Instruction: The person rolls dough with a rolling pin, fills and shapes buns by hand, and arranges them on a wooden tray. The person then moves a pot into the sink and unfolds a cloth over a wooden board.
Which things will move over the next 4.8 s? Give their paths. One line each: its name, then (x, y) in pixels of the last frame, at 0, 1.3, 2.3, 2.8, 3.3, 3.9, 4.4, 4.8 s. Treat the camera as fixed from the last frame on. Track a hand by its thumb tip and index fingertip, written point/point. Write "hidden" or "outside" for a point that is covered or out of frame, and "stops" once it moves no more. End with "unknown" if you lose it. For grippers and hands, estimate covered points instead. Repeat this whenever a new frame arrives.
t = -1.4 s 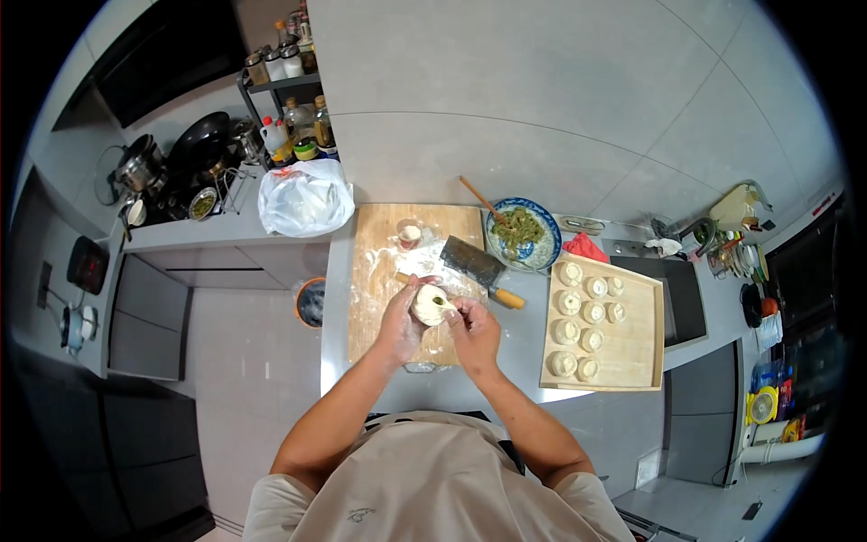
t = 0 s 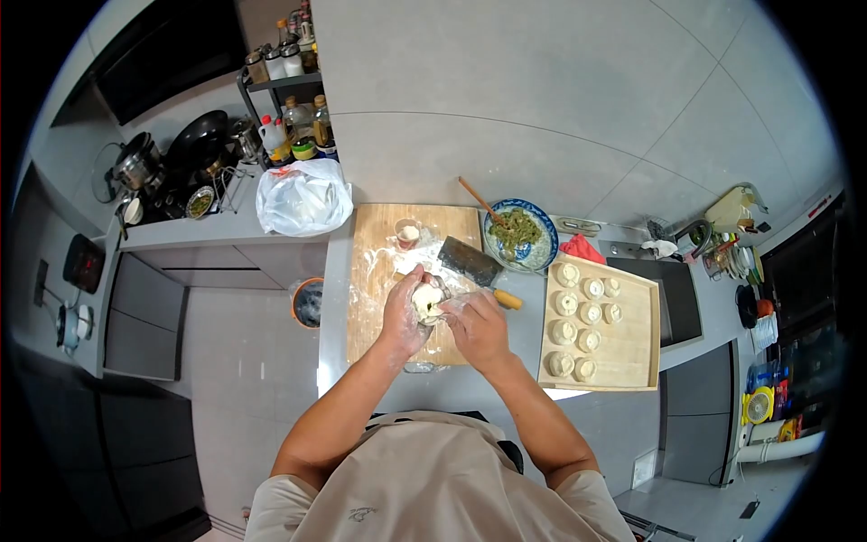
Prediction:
filled dough bun: (428, 302) (431, 306) (428, 307) (420, 297) (425, 295) (429, 296) (431, 295) (417, 277)
left hand: (418, 274)/(426, 277) (423, 261)/(440, 283) (410, 264)/(441, 283) (395, 278)/(416, 279) (400, 274)/(419, 275) (410, 265)/(431, 270) (415, 268)/(433, 272) (401, 263)/(412, 243)
right hand: (443, 318)/(444, 304) (447, 312)/(443, 297) (439, 313)/(435, 300) (429, 305)/(439, 302) (435, 318)/(440, 305) (446, 322)/(439, 301) (440, 313)/(440, 304) (435, 298)/(443, 288)

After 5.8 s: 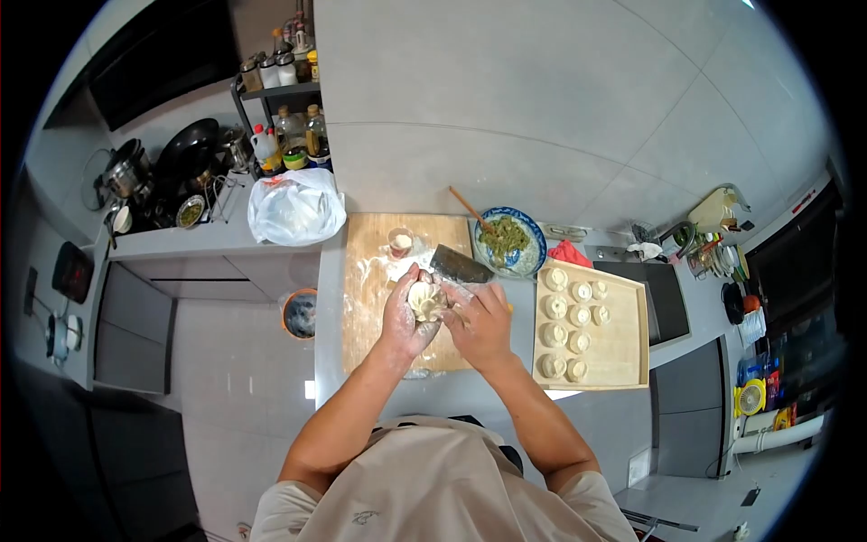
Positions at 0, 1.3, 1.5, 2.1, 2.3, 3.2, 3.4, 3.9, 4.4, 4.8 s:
filled dough bun: (424, 299) (435, 314) (432, 320) (432, 324) (434, 323) (426, 303) (422, 306) (423, 308) (423, 293) (423, 293)
left hand: (412, 269)/(421, 278) (427, 273)/(444, 291) (418, 269)/(445, 290) (415, 268)/(446, 290) (416, 270)/(447, 291) (406, 281)/(422, 278) (405, 279)/(420, 280) (409, 284)/(419, 285) (402, 276)/(421, 262) (408, 269)/(419, 272)
right hand: (447, 309)/(446, 294) (447, 320)/(442, 307) (448, 317)/(441, 307) (447, 318)/(440, 311) (449, 321)/(438, 315) (436, 318)/(438, 310) (443, 329)/(443, 313) (434, 325)/(437, 314) (443, 308)/(448, 299) (440, 303)/(448, 294)

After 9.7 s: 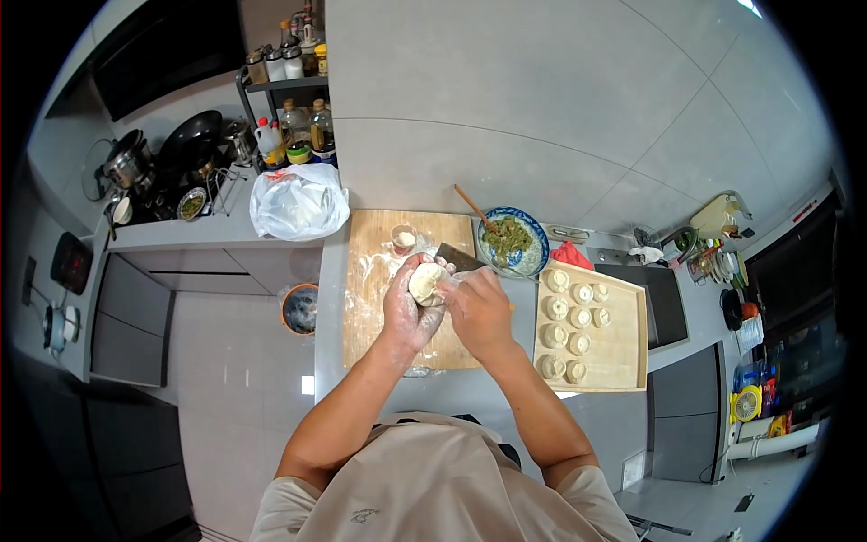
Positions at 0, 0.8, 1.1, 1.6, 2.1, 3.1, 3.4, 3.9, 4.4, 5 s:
filled dough bun: (428, 283) (418, 284) (424, 285) (423, 284) (423, 284) (427, 290) (426, 293) (424, 296) (415, 297) (393, 278)
left hand: (414, 258)/(424, 260) (404, 259)/(415, 258) (411, 260)/(426, 260) (408, 258)/(422, 261) (408, 256)/(419, 260) (412, 257)/(427, 265) (418, 263)/(424, 263) (417, 265)/(426, 269) (404, 271)/(417, 276) (378, 266)/(388, 263)
right hand: (447, 298)/(443, 283) (446, 306)/(447, 288) (445, 301)/(443, 287) (444, 298)/(444, 286) (439, 301)/(441, 286) (441, 304)/(437, 290) (441, 307)/(439, 285) (435, 309)/(430, 293) (431, 300)/(422, 289) (424, 266)/(423, 261)

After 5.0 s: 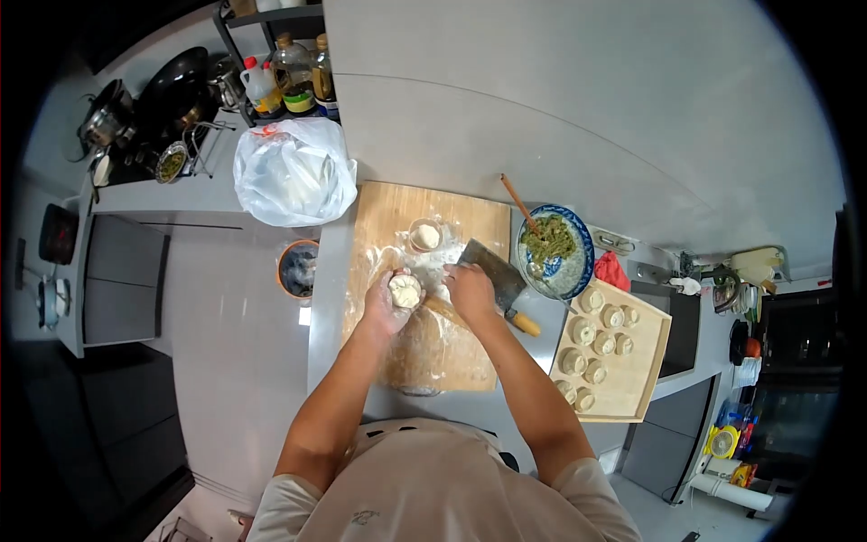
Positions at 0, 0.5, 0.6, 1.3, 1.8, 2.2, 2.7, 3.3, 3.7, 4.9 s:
filled dough bun: (405, 290) (397, 295) (401, 300) (410, 377) (426, 386) (423, 390) (423, 404) (418, 404) (414, 400) (422, 417)
left hand: (389, 270)/(401, 270) (380, 267)/(394, 274) (383, 271)/(400, 280) (394, 337)/(409, 345) (405, 347)/(427, 351) (412, 345)/(429, 351) (415, 356)/(425, 360) (409, 363)/(421, 365) (402, 360)/(414, 367) (419, 365)/(433, 371)
right hand: (446, 281)/(446, 272) (438, 283)/(432, 274) (433, 300)/(425, 287) (428, 389)/(417, 387) (449, 393)/(445, 390) (452, 407)/(454, 405) (452, 424)/(450, 424) (450, 417)/(453, 418) (458, 413)/(457, 414) (440, 430)/(428, 429)

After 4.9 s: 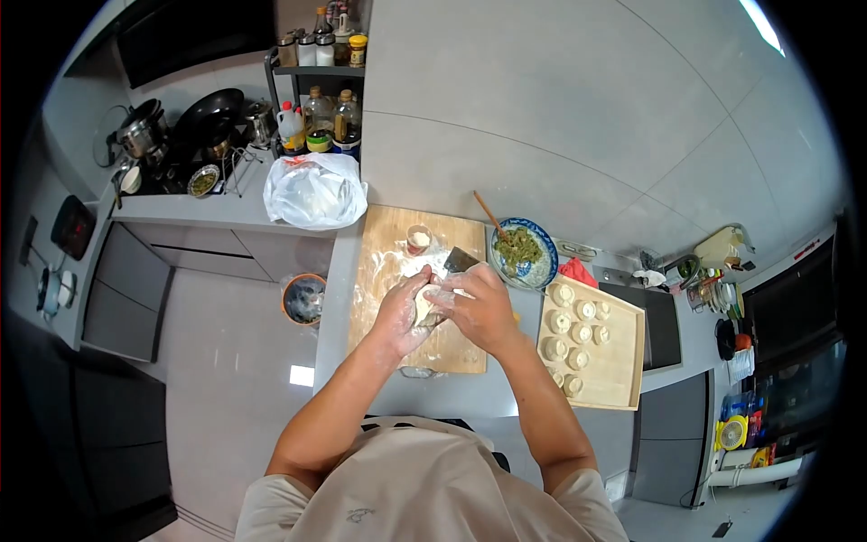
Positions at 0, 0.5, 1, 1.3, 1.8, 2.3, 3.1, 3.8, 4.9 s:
filled dough bun: (427, 305) (425, 309) (425, 304) (426, 300) (428, 299) (426, 299) (422, 299) (421, 295) (428, 277)
left hand: (423, 267)/(433, 273) (421, 271)/(432, 279) (416, 269)/(427, 275) (417, 264)/(427, 269) (424, 270)/(435, 266) (422, 271)/(432, 266) (419, 275)/(426, 266) (415, 270)/(422, 264) (400, 259)/(426, 259)

